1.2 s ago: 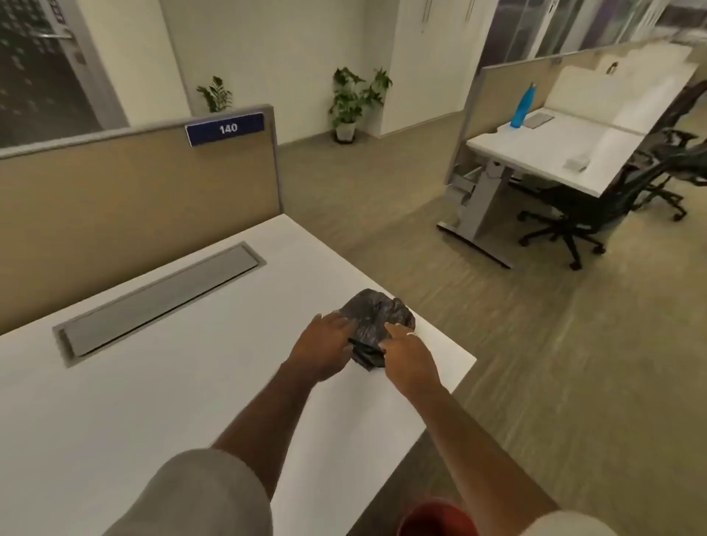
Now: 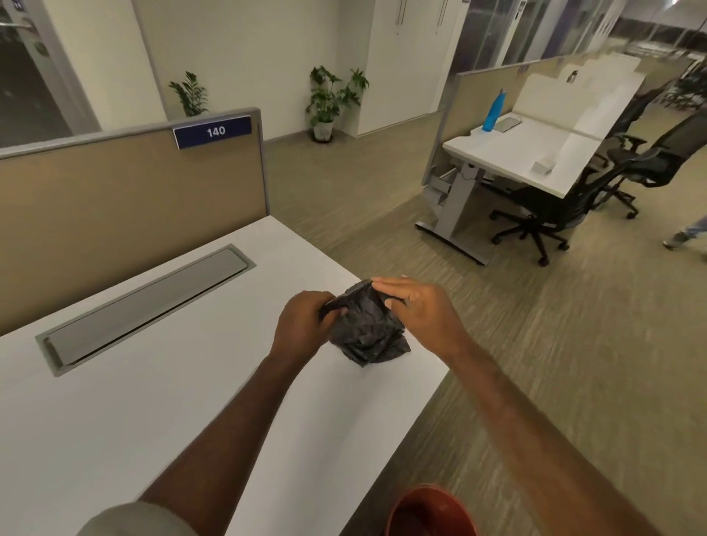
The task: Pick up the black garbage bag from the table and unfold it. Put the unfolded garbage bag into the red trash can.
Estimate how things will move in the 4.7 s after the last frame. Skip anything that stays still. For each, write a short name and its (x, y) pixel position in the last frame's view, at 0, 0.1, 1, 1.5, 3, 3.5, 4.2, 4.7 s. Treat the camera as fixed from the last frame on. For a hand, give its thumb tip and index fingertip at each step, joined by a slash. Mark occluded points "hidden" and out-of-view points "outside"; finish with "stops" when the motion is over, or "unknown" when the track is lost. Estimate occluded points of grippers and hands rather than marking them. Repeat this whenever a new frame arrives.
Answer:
black garbage bag: (362, 314) (362, 306) (480, 401) (513, 472) outside outside (423, 529) (421, 531)
left hand: (343, 306)/(339, 309) (340, 297)/(339, 312) (381, 401)/(385, 415) (426, 466)/(407, 468) (440, 483)/(446, 491) (420, 499)/(418, 507) (390, 496)/(394, 504) (387, 489)/(383, 494)
right hand: (393, 301)/(378, 277) (411, 287)/(407, 255) (549, 349)/(529, 359) (569, 395)/(545, 394) (531, 510)/(515, 496) (487, 508)/(482, 504) (470, 499)/(462, 499) (476, 512)/(477, 522)

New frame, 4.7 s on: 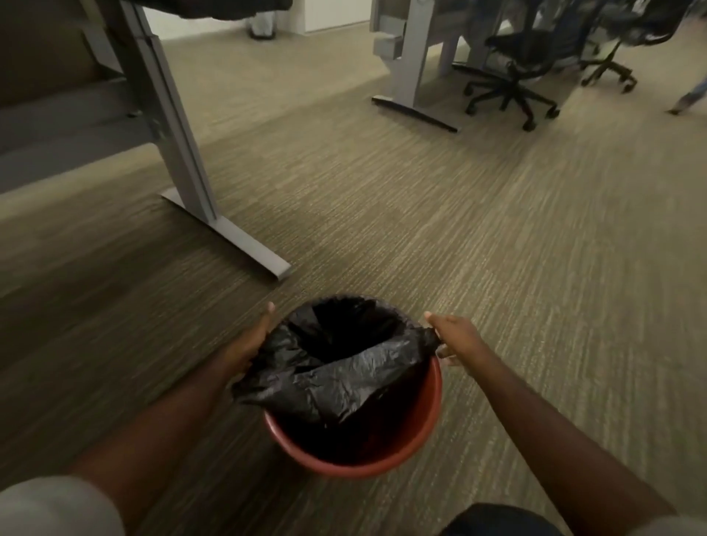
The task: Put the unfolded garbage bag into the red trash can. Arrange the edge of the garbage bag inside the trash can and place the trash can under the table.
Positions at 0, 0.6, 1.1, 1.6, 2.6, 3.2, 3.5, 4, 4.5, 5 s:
black garbage bag: (337, 359) (347, 380) (346, 385) (344, 384) (345, 384) (345, 387) (347, 391) (347, 394) (347, 390) (341, 371)
red trash can: (352, 403) (352, 403) (352, 403) (352, 403) (352, 403) (352, 403) (352, 403) (352, 403) (345, 394) (339, 371)
left hand: (275, 300)/(282, 324) (251, 350)/(257, 352) (245, 390)/(262, 383) (245, 413)/(272, 425) (248, 401)/(248, 409) (324, 365)/(326, 339) (330, 393)/(332, 373) (312, 316)/(312, 319) (270, 357)/(263, 368) (261, 352)/(250, 371)
right hand: (425, 318)/(427, 336) (450, 397)/(432, 390) (421, 402)/(422, 387) (427, 411)/(424, 391) (444, 395)/(435, 383) (355, 362)/(352, 351) (346, 430)/(350, 401) (382, 340)/(379, 336) (435, 377)/(438, 376) (423, 367)/(422, 365)

